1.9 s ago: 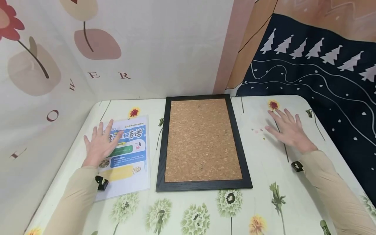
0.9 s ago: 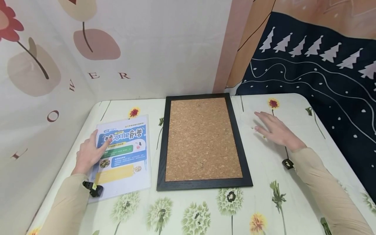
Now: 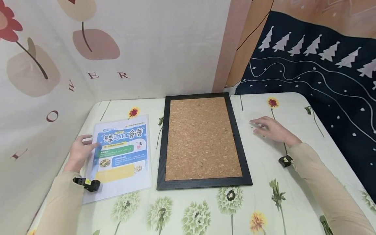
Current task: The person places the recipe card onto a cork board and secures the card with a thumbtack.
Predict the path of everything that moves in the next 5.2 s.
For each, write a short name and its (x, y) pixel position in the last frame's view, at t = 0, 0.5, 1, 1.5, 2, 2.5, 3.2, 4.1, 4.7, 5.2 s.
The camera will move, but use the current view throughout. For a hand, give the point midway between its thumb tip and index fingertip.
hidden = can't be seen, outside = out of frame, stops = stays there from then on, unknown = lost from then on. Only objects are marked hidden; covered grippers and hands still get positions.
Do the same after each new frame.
laminated recipe card: (120, 157) (119, 157) (117, 152) (116, 143) (117, 134) (117, 120) (116, 110) (146, 113) (162, 117) (172, 120)
white thumbtack: (254, 126) (252, 127) (250, 127) (251, 127) (250, 127) (250, 126) (247, 119) (239, 111) (235, 106) (231, 100)
left hand: (87, 140) (87, 137) (82, 131) (76, 123) (74, 113) (72, 101) (66, 90) (103, 93) (121, 99) (133, 103)
right hand: (248, 126) (248, 127) (245, 127) (246, 127) (246, 127) (246, 126) (243, 118) (236, 110) (232, 105) (229, 99)

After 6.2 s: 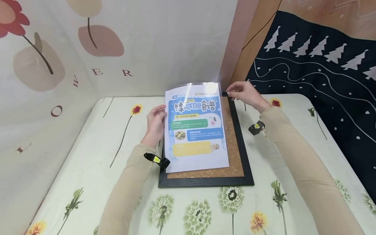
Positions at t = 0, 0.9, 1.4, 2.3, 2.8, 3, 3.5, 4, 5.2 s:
laminated recipe card: (195, 127) (206, 133) stops
white thumbtack: (227, 93) (216, 100) (214, 101) (207, 101) (202, 100) stops
left hand: (161, 109) (174, 114) (174, 112) (175, 118) (175, 124) stops
right hand: (223, 92) (211, 101) (209, 102) (202, 101) (198, 100) stops

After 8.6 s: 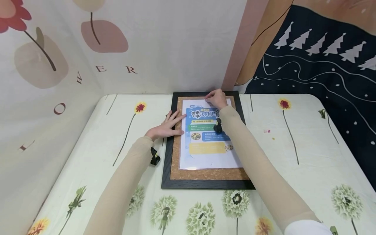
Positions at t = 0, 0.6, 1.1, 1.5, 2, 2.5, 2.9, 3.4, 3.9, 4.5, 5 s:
right hand: (200, 99) (200, 99) (200, 99) (201, 99) (203, 100) (204, 106) (206, 109) (207, 115) (210, 119) (222, 124) (231, 124)

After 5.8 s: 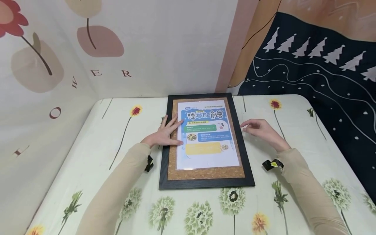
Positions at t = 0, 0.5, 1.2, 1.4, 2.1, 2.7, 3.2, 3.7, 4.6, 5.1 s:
pink thumbtack: (262, 130) (262, 130) (262, 130) (262, 130) (262, 130) (262, 130) (260, 130) (257, 130) (244, 122) (237, 118)
right hand: (238, 129) (241, 129) (252, 128) (256, 129) (259, 131) (257, 128) (256, 132) (254, 130) (241, 122) (233, 119)

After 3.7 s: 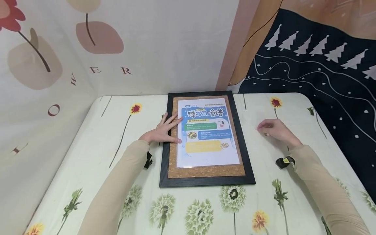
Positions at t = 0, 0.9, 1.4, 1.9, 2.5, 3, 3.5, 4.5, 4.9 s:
pink thumbtack: (258, 129) (245, 120) (237, 116) (231, 109) (221, 113) (211, 118) (201, 120) (183, 122) (181, 123)
right hand: (254, 129) (241, 121) (233, 117) (226, 110) (215, 115) (204, 117) (195, 120) (177, 125) (175, 126)

